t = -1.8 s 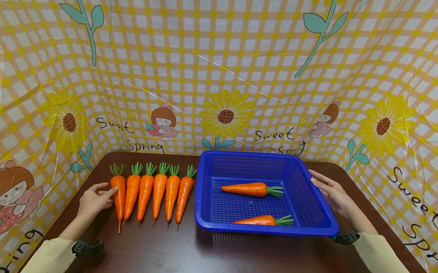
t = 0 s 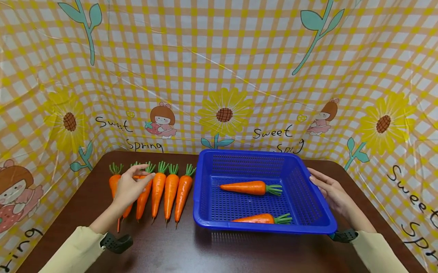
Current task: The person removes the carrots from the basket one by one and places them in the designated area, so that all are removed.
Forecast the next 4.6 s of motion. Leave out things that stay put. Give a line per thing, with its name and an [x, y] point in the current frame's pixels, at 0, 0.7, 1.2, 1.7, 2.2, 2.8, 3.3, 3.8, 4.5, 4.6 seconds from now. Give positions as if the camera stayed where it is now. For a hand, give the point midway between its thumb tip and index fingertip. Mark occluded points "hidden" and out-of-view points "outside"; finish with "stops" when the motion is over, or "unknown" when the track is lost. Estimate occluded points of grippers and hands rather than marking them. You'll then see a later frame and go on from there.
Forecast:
left hand: [165, 168] [188, 162] [207, 156] [229, 159] [249, 168] [262, 183] [268, 189] [272, 199] [271, 213] [271, 214]

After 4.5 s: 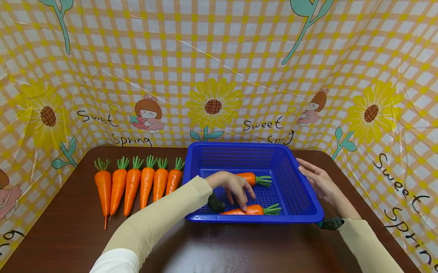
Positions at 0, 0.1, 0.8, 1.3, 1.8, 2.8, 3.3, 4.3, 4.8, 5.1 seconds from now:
orange toy carrot with green top: [250, 210] [250, 210] [249, 211] [249, 211] [248, 211] [245, 209] [243, 208] [237, 197] [233, 192] [232, 185]
left hand: [261, 203] [261, 204] [259, 209] [259, 210] [258, 209] [256, 207] [253, 208] [253, 195] [250, 186] [250, 178]

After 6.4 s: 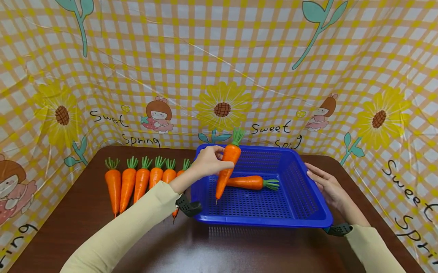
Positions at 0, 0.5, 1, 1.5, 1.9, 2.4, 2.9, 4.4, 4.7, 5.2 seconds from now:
orange toy carrot with green top: [227, 167] [216, 160] [205, 159] [195, 158] [187, 156] [176, 159] [162, 163] [123, 173] [115, 176] [105, 180]
left hand: [242, 159] [229, 151] [217, 150] [207, 149] [197, 148] [188, 151] [174, 154] [135, 164] [126, 167] [117, 170]

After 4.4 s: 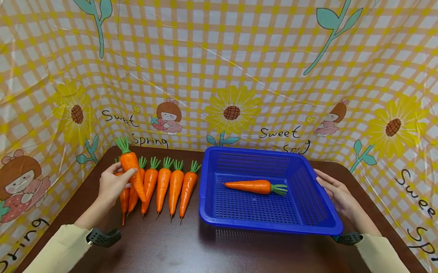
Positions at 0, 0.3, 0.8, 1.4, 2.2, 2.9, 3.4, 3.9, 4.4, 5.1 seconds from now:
orange toy carrot with green top: [133, 172] [125, 176] [116, 179] [111, 185] [109, 192] [111, 191] stops
left hand: [144, 164] [135, 167] [127, 170] [122, 178] [119, 184] [122, 182] [123, 181] [122, 178] [121, 177] [118, 174]

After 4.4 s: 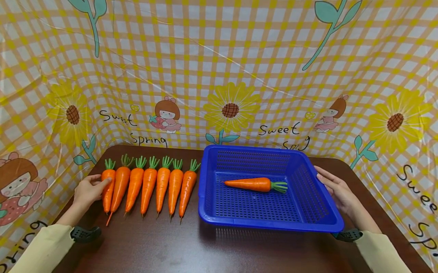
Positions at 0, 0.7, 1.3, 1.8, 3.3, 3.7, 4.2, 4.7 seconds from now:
left hand: [120, 177] [117, 174] [130, 162] [151, 157] [214, 145] [230, 149] [243, 150] [253, 152]

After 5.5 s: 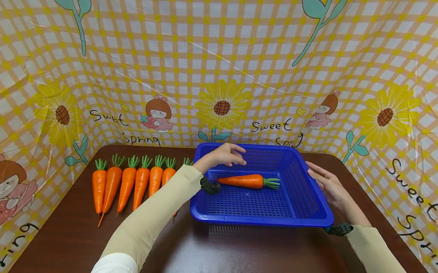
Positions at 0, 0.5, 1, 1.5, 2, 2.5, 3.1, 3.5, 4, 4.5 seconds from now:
left hand: [257, 157] [263, 162] [262, 166] [263, 171] [263, 177] [262, 181] [265, 181] [265, 182] stops

